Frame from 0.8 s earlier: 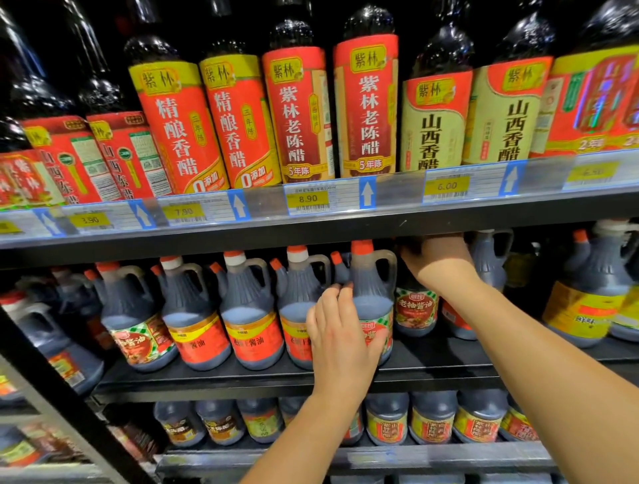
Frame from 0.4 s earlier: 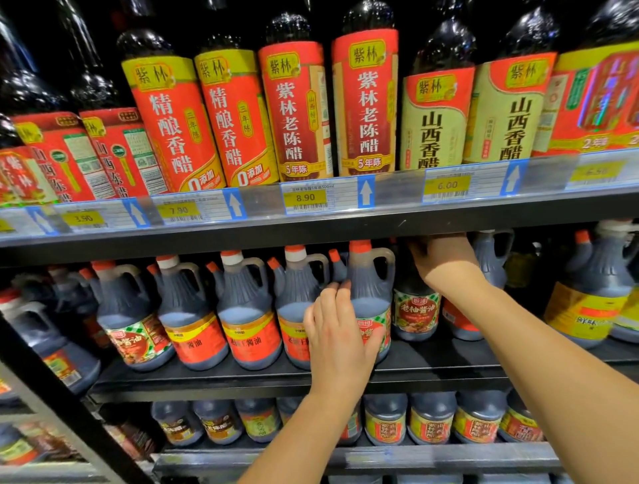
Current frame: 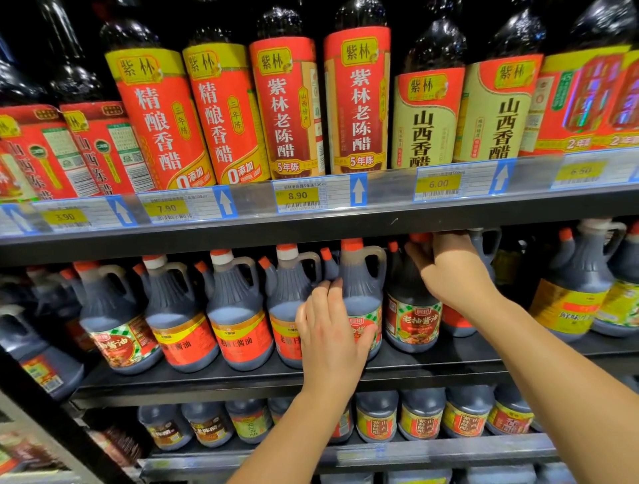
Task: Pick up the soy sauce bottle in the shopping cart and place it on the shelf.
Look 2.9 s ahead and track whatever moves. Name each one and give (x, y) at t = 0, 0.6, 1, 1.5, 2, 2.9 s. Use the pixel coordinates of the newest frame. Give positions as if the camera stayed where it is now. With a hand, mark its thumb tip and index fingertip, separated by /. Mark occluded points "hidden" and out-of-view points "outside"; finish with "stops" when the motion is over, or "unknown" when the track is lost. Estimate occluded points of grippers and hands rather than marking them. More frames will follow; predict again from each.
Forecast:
soy sauce jug with red cap and green-checked label: (412, 299) (417, 303) (425, 294) stops
soy sauce jug with orange and yellow label: (467, 289) (467, 289) (474, 291) (470, 289) (479, 292) (489, 299)
left hand: (371, 328)/(336, 289) (377, 327)/(338, 287) (436, 325)/(397, 278) (437, 328)/(401, 284) stops
right hand: (409, 244)/(421, 243) (410, 256)/(424, 260) (468, 253)/(499, 259) (448, 243)/(474, 226) (452, 252)/(476, 230) (461, 265)/(491, 229)

